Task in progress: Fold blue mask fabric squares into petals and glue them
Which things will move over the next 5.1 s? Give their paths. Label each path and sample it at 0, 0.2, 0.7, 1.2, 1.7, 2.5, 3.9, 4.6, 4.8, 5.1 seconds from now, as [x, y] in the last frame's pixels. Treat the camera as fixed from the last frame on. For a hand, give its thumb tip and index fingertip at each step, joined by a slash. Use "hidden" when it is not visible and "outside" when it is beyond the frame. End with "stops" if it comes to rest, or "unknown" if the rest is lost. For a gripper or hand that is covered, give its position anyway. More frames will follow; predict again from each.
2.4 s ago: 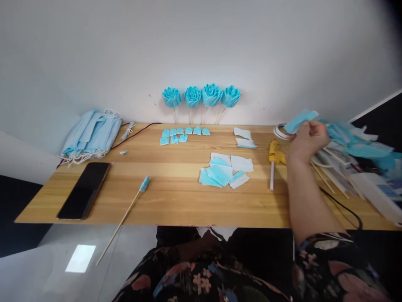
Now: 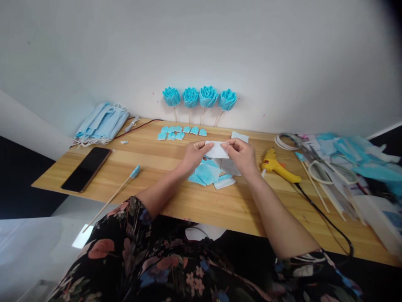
blue and white mask fabric square: [217, 150] [215, 149] [216, 140] [219, 144] [221, 151] [222, 151] [226, 148] [225, 150] [224, 151] [230, 146]
right hand: [222, 144]/[222, 147] [221, 145]/[221, 145] [225, 144]/[221, 142] [228, 142]/[227, 131] [221, 146]/[223, 150] [220, 146]/[223, 151] [220, 146]/[221, 151] [220, 148]/[219, 150] [220, 147]/[221, 151] [227, 143]/[229, 145]

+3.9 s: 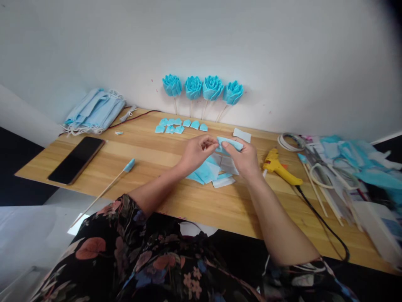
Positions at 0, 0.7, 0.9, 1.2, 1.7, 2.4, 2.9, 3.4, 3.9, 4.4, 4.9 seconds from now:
blue and white mask fabric square: [229, 145] [227, 147] [226, 149] [233, 144] [238, 141] [234, 143] stops
left hand: [218, 145]/[217, 146] [219, 144]/[216, 148] [221, 144]/[216, 147] [213, 136]/[210, 140] [191, 122]/[190, 124] [113, 130]/[116, 130] [111, 139]/[108, 137] [116, 128]/[114, 130] [115, 130]/[116, 129] [117, 129]/[116, 130] [120, 126]/[116, 130]
right hand: [223, 143]/[223, 148] [222, 145]/[221, 147] [222, 144]/[223, 148] [230, 140]/[232, 142] [234, 135]/[237, 137] [230, 138]/[234, 138] stops

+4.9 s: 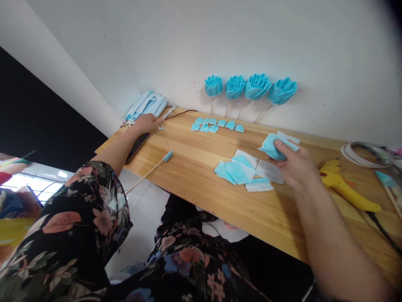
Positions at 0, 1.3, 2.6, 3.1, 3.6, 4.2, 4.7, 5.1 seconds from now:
blue and white mask fabric square: [275, 146] [274, 146] [259, 148] [257, 150] [254, 146] [251, 144] [245, 149] [245, 150]
left hand: [163, 122]/[159, 126] [157, 125]/[158, 122] [256, 137]/[248, 143] [259, 145]/[252, 143] [253, 149]/[248, 148] [245, 130]/[242, 147] [249, 142]/[244, 147] [250, 144]/[244, 148]
right hand: [275, 141]/[276, 141] [270, 141]/[275, 142] [275, 139]/[267, 150] [268, 142]/[266, 153] [297, 134]/[266, 144] [261, 147]/[259, 152] [266, 141]/[258, 148] [262, 146]/[261, 150]

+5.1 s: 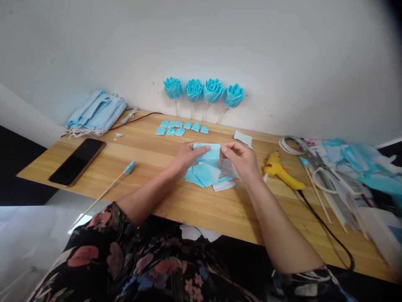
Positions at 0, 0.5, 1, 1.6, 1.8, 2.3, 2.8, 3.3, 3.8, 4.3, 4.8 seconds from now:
blue and white mask fabric square: [208, 153] [207, 153] [208, 152] [213, 150] [214, 156] [224, 146] [212, 143] [210, 145] [210, 147] stops
left hand: [211, 147]/[207, 151] [210, 146]/[204, 151] [211, 146]/[209, 150] [214, 150]/[210, 153] [218, 157]/[215, 157] [209, 146]/[208, 145] [214, 149]/[209, 132] [206, 144]/[205, 130] [209, 143]/[209, 132] [207, 146]/[206, 132] [202, 143]/[202, 131]
right hand: [221, 147]/[221, 151] [224, 145]/[220, 148] [216, 151]/[217, 154] [227, 142]/[221, 149] [220, 148]/[217, 143] [230, 142]/[232, 133] [231, 142]/[222, 132] [223, 149]/[222, 139] [218, 150]/[219, 150] [218, 153]/[218, 150] [215, 153]/[217, 152]

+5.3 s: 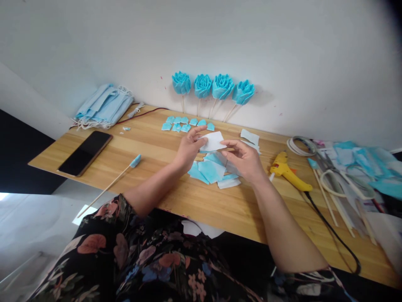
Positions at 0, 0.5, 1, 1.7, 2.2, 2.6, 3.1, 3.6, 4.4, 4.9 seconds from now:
blue and white mask fabric square: [213, 142] [214, 144] [215, 145] [214, 146] [217, 147] [226, 140] [222, 138] [219, 137] [220, 136] [224, 137]
left hand: [207, 139]/[208, 127] [217, 148]/[216, 130] [219, 144]/[217, 132] [216, 152]/[219, 130] [219, 153]/[223, 132] [218, 135]/[219, 136] [217, 140]/[217, 150] [215, 139]/[215, 149] [217, 140]/[214, 147] [219, 141]/[216, 150]
right hand: [221, 152]/[219, 145] [223, 149]/[223, 150] [222, 151]/[223, 151] [222, 152]/[221, 150] [220, 150]/[221, 153] [230, 144]/[229, 144] [230, 142]/[228, 141] [231, 143]/[231, 139] [237, 138]/[233, 140] [228, 143]/[230, 146]

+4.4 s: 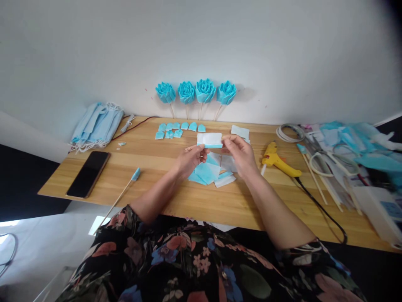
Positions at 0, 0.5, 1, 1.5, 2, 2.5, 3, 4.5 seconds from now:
blue and white mask fabric square: [210, 140] [213, 141] [211, 141] [212, 145] [212, 144] [207, 142] [218, 152] [209, 143]
left hand: [207, 144]/[206, 151] [209, 146]/[208, 154] [209, 145]/[208, 154] [210, 148]/[207, 158] [206, 143]/[204, 154] [206, 144]/[203, 155] [216, 160]/[209, 167] [208, 146]/[204, 155]
right hand: [225, 140]/[222, 141] [217, 146]/[220, 148] [217, 146]/[221, 151] [216, 149]/[217, 150] [213, 152]/[215, 151] [216, 147]/[215, 143] [212, 155]/[211, 152] [213, 154]/[208, 155]

